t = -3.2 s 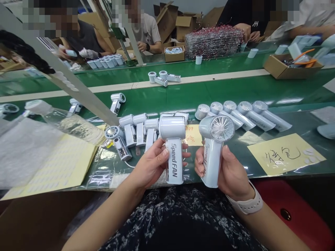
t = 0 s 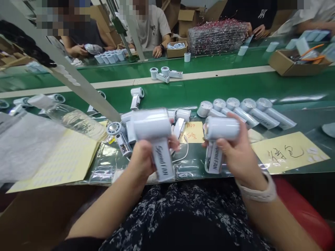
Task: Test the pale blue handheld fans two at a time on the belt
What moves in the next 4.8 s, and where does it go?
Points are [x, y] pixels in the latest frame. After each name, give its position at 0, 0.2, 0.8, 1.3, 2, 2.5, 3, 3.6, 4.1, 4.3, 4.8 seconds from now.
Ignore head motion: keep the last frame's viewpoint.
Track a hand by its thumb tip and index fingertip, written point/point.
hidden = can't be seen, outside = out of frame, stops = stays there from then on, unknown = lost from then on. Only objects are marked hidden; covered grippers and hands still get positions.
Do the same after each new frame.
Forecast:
pale blue handheld fan: [156, 139] [208, 146] [309, 137] [314, 134] [314, 134] [314, 134] hidden hidden hidden hidden hidden
pale blue handheld fan: [219, 141] [260, 139] [331, 136] hidden hidden hidden hidden hidden hidden hidden hidden
pale blue handheld fan: [137, 97] [137, 97] [137, 97] [137, 97] [145, 85] [146, 129] [120, 137] [111, 136] [122, 138] [124, 137] [119, 144]
pale blue handheld fan: [181, 122] [181, 122] [181, 122] [181, 122] [185, 116] [152, 111] hidden hidden hidden hidden hidden
white charging cable: [181, 158] [181, 158] [181, 158] [181, 158] [181, 158] [181, 158] [177, 161] [154, 175] [128, 167] [129, 167] [131, 168]
left hand: [141, 149]/[170, 123] [202, 165]/[192, 123] [158, 161]/[162, 164] [163, 106]/[163, 103] [152, 102]/[144, 89] [135, 127]/[158, 132] [107, 135]/[146, 139] [99, 126]/[142, 137] [113, 134]/[152, 140] [113, 126]/[149, 139] [107, 140]/[151, 146]

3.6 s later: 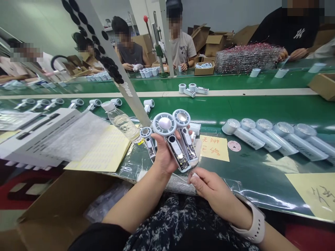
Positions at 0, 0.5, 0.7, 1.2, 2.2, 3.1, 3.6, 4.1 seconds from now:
pale blue handheld fan: [170, 137] [179, 139] [175, 139] [178, 143] [170, 145] [161, 148] [157, 149] [165, 125]
pale blue handheld fan: [184, 130] [191, 132] [190, 134] [193, 135] hidden hidden [179, 147] [186, 122]
white charging cable: [181, 178] [156, 166] [155, 166] [154, 168] [159, 165] [159, 165] [159, 165] hidden
left hand: [156, 127]/[178, 141] [164, 135]/[186, 146] [161, 128]/[182, 144] [161, 139]/[187, 150] [175, 157]/[194, 151] unknown
right hand: [187, 175]/[189, 184] [191, 169]/[188, 185] [192, 174]/[194, 192] [198, 167]/[196, 187] [186, 159]/[188, 156] [99, 69]/[98, 65] [121, 77]/[140, 83] [186, 138]/[186, 135]

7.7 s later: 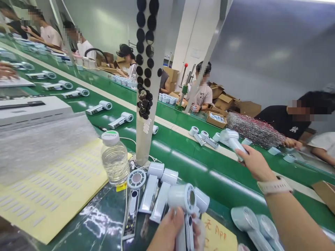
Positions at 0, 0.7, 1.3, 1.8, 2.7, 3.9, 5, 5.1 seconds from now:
pale blue handheld fan: hidden [190, 228] outside outside outside outside outside outside
pale blue handheld fan: [233, 142] [214, 145] stops
pale blue handheld fan: hidden [208, 222] outside outside outside outside outside outside
right hand: [233, 153]/[233, 152] outside outside outside outside outside outside outside

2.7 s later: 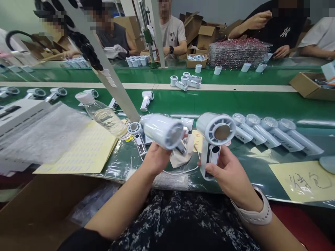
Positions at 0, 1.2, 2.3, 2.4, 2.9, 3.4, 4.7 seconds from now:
pale blue handheld fan: [165, 134] [179, 147] [182, 150] [181, 150] [180, 146] [190, 152] [194, 153]
pale blue handheld fan: [215, 141] [209, 149] [207, 153] [209, 153] [214, 148] [217, 154] [226, 156]
left hand: [170, 142]/[178, 136] [190, 166]/[187, 151] [192, 161]/[190, 157] [190, 161]/[189, 156] [187, 158]/[185, 151] [185, 155]/[185, 150] [193, 157]/[193, 147]
right hand: [200, 161]/[200, 143] [207, 162]/[204, 157] [204, 162]/[199, 154] [205, 162]/[200, 154] [213, 155]/[207, 158] [223, 151]/[204, 155] [232, 151]/[220, 149]

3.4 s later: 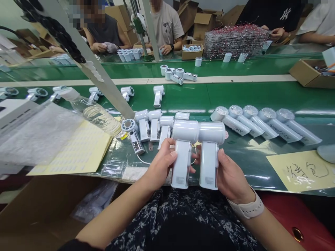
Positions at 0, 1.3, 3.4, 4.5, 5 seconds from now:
pale blue handheld fan: [183, 148] [187, 149] [185, 162] [315, 151] [296, 150]
pale blue handheld fan: [210, 149] [220, 151] [244, 151] outside [333, 154]
left hand: [179, 151]/[180, 146] [187, 153]/[188, 142] [211, 184]/[203, 154] [177, 124]/[174, 125] [185, 131]/[181, 125]
right hand: [218, 146]/[200, 150] [228, 146]/[216, 143] [240, 150]/[235, 145] [316, 162]/outside [213, 119]/[211, 114]

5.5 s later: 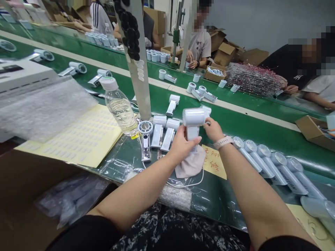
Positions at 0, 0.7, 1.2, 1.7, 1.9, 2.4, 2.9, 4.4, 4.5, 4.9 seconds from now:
pale blue handheld fan: [193, 123] [194, 131] [194, 133] [188, 132] [187, 131] [189, 132] [186, 132] [209, 137] [210, 140] [213, 144]
pale blue handheld fan: [206, 113] [212, 135] [213, 135] [207, 132] [206, 132] [206, 130] [209, 133] [262, 159] [258, 163] [251, 161]
white charging cable: [183, 186] [184, 184] [188, 188] [183, 188] [183, 187] [183, 188] [184, 186] [200, 182] stops
left hand: [200, 135]/[193, 126] [187, 123]/[200, 132] [183, 122]/[197, 140] [180, 121]/[193, 139] [178, 120]/[192, 138] [177, 125]/[193, 141] [176, 122]/[193, 141] [215, 154]/[211, 141] [217, 158]/[214, 145] [220, 164]/[217, 150]
right hand: [203, 122]/[201, 122] [207, 162]/[208, 163] [207, 174]/[208, 175] [196, 168]/[190, 179] [196, 166]/[190, 175] [195, 163]/[189, 174] [201, 165]/[196, 178] [236, 171]/[234, 155] [237, 175]/[231, 164] [235, 171]/[228, 164]

